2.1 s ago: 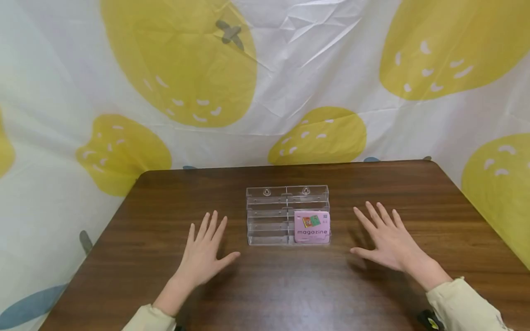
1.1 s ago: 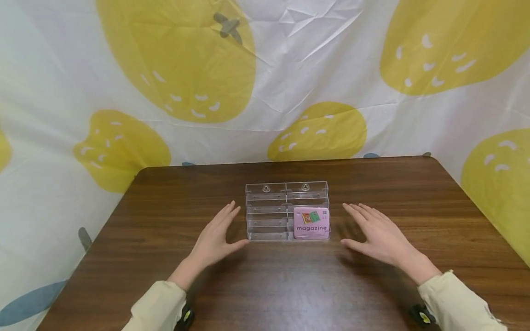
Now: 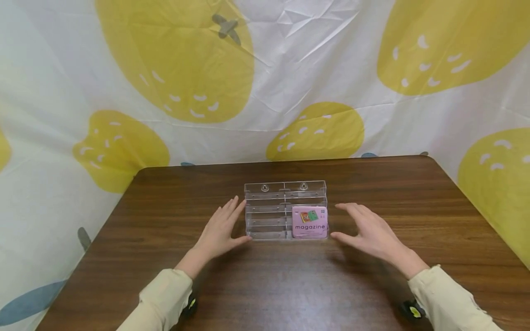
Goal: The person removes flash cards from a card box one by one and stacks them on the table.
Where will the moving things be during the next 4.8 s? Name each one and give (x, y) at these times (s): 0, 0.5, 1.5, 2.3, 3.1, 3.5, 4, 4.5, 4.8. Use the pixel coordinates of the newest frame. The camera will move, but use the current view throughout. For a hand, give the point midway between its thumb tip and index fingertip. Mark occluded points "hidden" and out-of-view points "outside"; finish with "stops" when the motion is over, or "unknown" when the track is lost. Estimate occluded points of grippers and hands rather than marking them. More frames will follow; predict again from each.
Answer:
right hand: (333, 216) (329, 212) (323, 206) (320, 210) (321, 209) (322, 208) (322, 205) (324, 201) (325, 199)

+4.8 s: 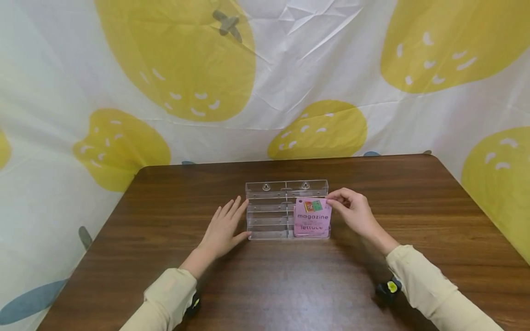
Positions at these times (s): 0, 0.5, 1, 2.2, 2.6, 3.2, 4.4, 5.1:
pink magazine flash card: (313, 212) (315, 209) (320, 217) (333, 255) (335, 261) (338, 264) (338, 269) (339, 270)
right hand: (327, 198) (330, 195) (334, 203) (341, 233) (342, 238) (343, 241) (344, 248) (344, 250)

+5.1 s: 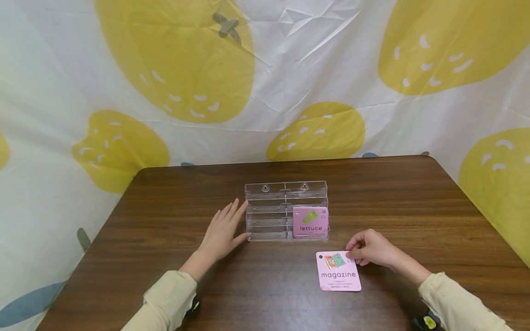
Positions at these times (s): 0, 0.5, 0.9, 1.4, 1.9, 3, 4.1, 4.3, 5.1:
right hand: (343, 251) (346, 245) (341, 236) (333, 229) (329, 220) (322, 210) (322, 205) (323, 205) (323, 201)

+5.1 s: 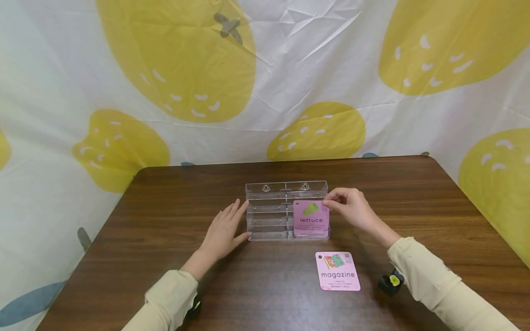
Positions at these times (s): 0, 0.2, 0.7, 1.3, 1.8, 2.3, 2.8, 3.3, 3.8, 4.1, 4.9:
pink lettuce flash card: (311, 216) (311, 213) (313, 217) (319, 228) (326, 240) (330, 253) (335, 262) (336, 268) stops
right hand: (323, 201) (323, 199) (325, 200) (331, 210) (337, 221) (339, 232) (341, 240) (343, 245) stops

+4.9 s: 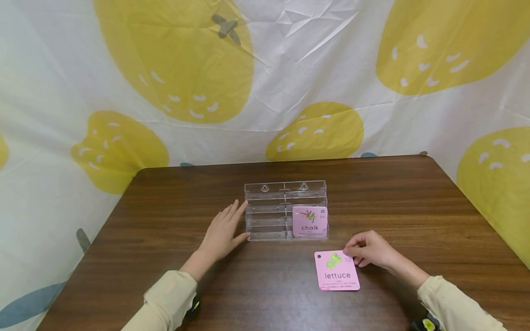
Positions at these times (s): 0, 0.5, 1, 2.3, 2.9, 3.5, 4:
right hand: (342, 248) (346, 243) (344, 234) (327, 208) (322, 209) stops

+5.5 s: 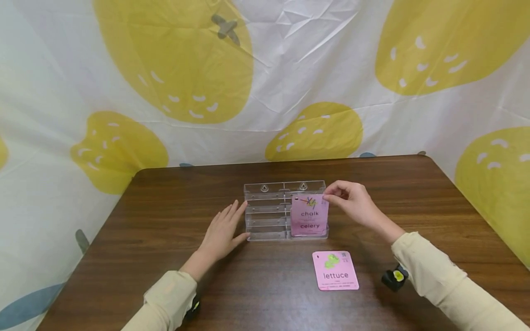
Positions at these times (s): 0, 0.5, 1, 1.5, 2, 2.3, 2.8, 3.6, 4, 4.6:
pink chalk flash card: (310, 210) (312, 213) (320, 232) (329, 250) (334, 263) (335, 267) stops
right hand: (324, 195) (328, 198) (332, 213) (338, 228) (342, 240) (342, 244) (341, 247) (341, 248) (343, 246) (341, 228)

